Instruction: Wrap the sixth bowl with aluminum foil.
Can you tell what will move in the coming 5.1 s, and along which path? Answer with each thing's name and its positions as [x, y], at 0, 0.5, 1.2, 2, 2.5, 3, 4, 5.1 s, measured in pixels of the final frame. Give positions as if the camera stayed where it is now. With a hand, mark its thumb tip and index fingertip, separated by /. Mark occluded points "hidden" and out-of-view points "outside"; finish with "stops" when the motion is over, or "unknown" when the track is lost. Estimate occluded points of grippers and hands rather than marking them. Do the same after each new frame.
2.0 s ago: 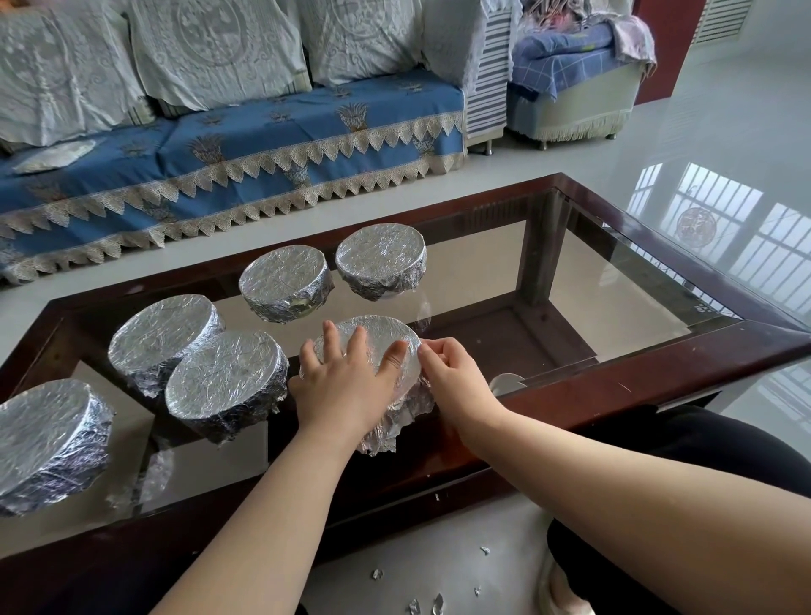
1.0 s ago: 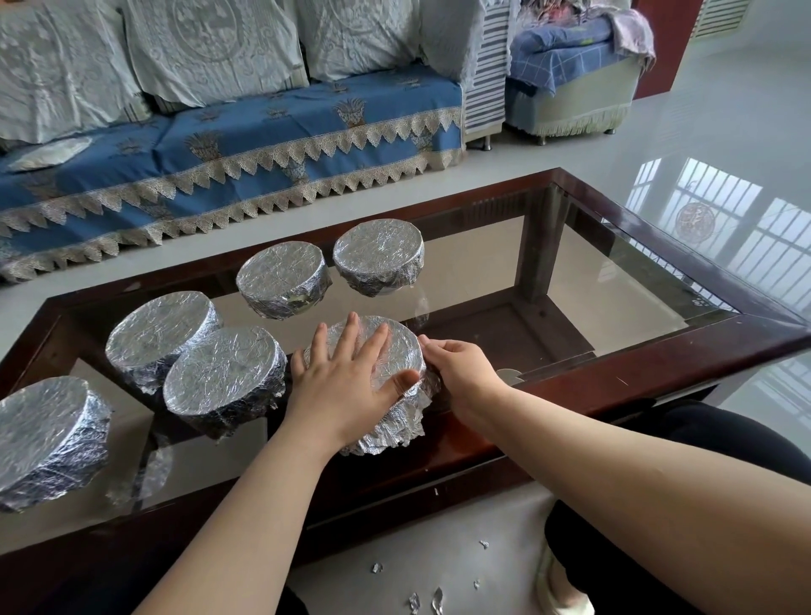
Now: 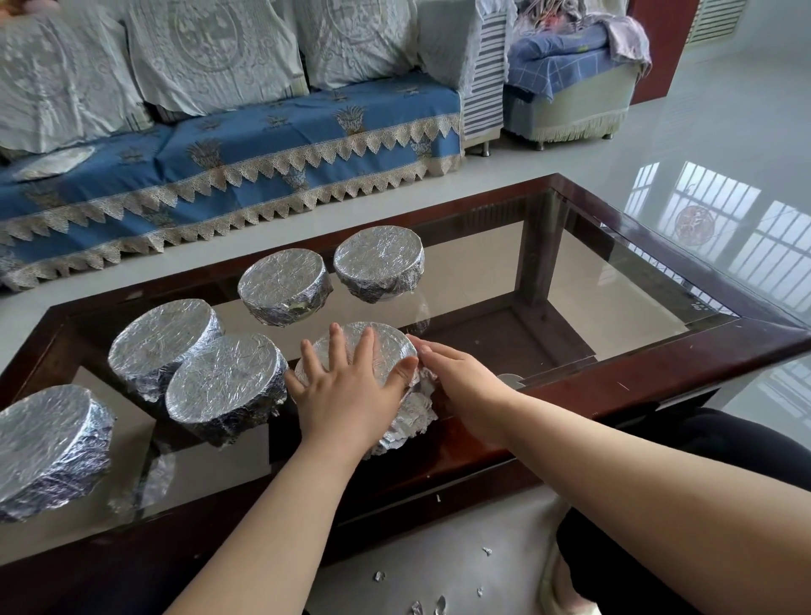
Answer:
left hand: [411, 355]/[367, 322] [416, 361]/[368, 326] [406, 347]/[360, 322] [403, 346]/[360, 319] [403, 346]/[361, 320] [401, 336]/[359, 319] [401, 344]/[351, 322] [400, 344]/[350, 324]
right hand: [416, 350]/[396, 339] [408, 351]/[406, 355] [413, 360]/[411, 360] [407, 357]/[403, 368] [432, 355]/[405, 360] [407, 368]/[417, 350] [408, 363]/[403, 363] [411, 370]/[412, 384]

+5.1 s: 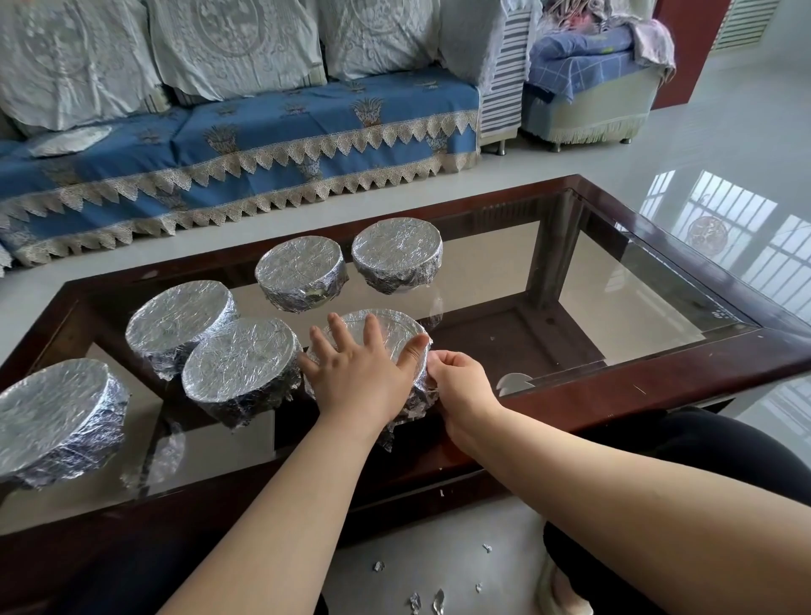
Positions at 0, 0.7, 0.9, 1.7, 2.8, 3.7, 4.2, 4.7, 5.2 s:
left hand: [419, 335]/[368, 313] [420, 329]/[364, 308] [419, 329]/[363, 308] [420, 330]/[365, 309] [421, 330]/[365, 309] [410, 342]/[363, 309] [444, 365]/[425, 308] [437, 354]/[414, 306] [425, 348]/[414, 305]
right hand: [427, 362]/[429, 376] [435, 339]/[428, 356] [435, 334]/[440, 373] [422, 338]/[424, 338] [434, 338]/[423, 353] [431, 317]/[423, 302] [433, 324]/[421, 326] [431, 343]/[425, 342] [430, 335]/[430, 347]

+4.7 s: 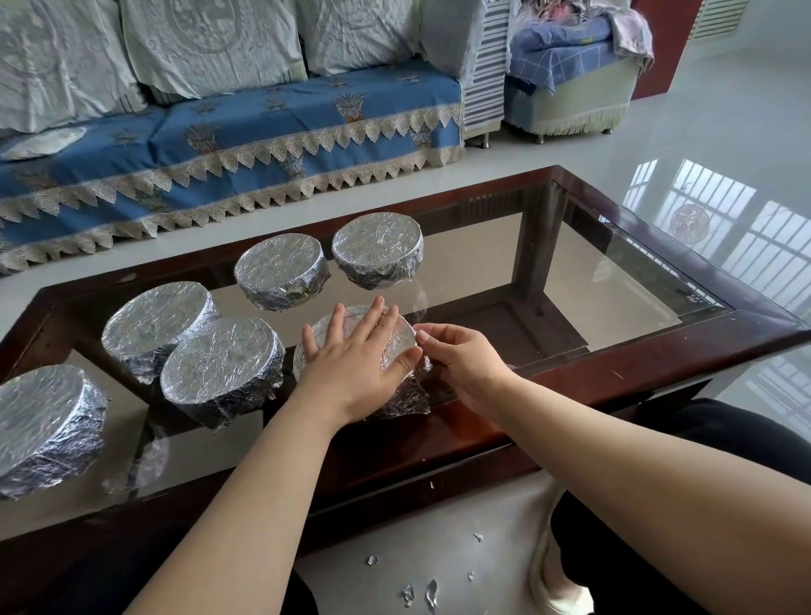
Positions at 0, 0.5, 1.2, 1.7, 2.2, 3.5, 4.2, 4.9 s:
left hand: [416, 347]/[394, 301] [405, 341]/[394, 299] [404, 340]/[390, 297] [393, 333]/[382, 297] [426, 354]/[397, 298] [423, 350]/[401, 305] [417, 345]/[401, 304] [409, 338]/[395, 301]
right hand: [412, 336]/[406, 335] [411, 328]/[411, 341] [422, 328]/[432, 360] [405, 332]/[406, 328] [403, 324]/[398, 333] [405, 325]/[409, 332] [405, 330]/[400, 329] [403, 331]/[397, 332]

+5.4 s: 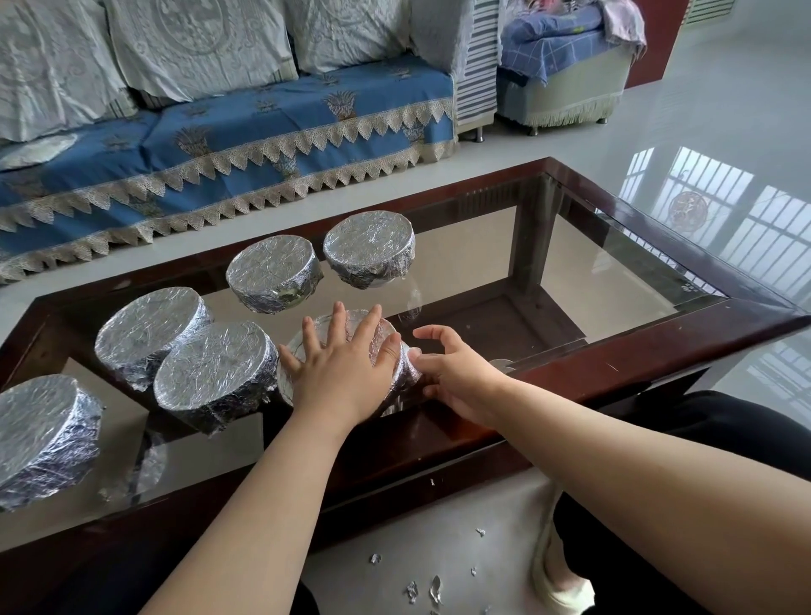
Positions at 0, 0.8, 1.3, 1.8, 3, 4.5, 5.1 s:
left hand: [396, 332]/[376, 299] [395, 332]/[375, 298] [393, 331]/[373, 299] [392, 330]/[371, 300] [402, 345]/[355, 303] [392, 328]/[362, 303] [397, 331]/[362, 307]
right hand: [406, 354]/[409, 335] [407, 350]/[390, 351] [403, 337]/[398, 352] [397, 337]/[396, 343] [394, 317]/[393, 341] [411, 333]/[393, 339] [408, 340]/[399, 350]

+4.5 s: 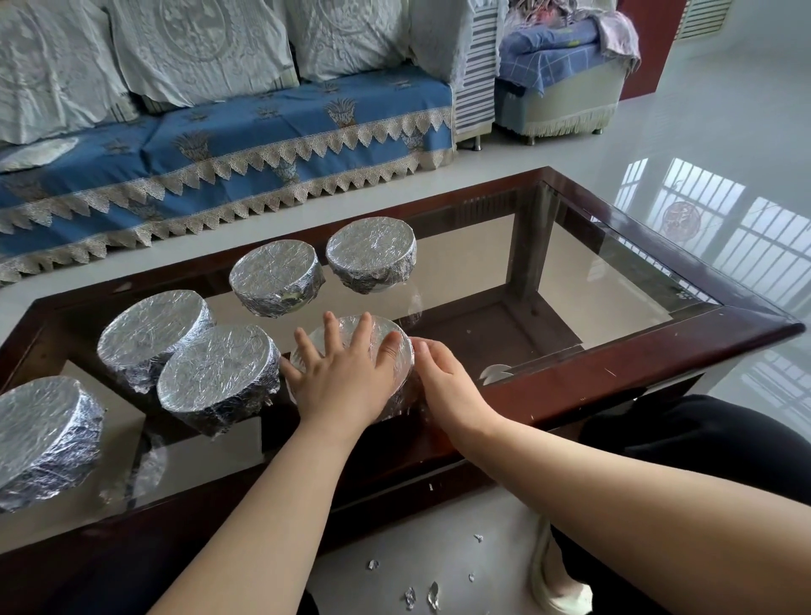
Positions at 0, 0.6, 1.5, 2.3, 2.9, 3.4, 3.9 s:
foil-covered bowl: [355, 368] [354, 368] [357, 370] [356, 367] [356, 366] [355, 363] [353, 337]
left hand: [396, 331]/[365, 307] [400, 334]/[365, 311] [382, 337]/[350, 312] [376, 335]/[349, 316] [374, 335]/[349, 319] [372, 330]/[341, 318] [341, 303]/[320, 298]
right hand: [413, 337]/[396, 342] [411, 344]/[401, 354] [421, 357]/[415, 349] [417, 350]/[417, 352] [401, 384]/[419, 360] [382, 390]/[410, 362] [389, 307]/[397, 314]

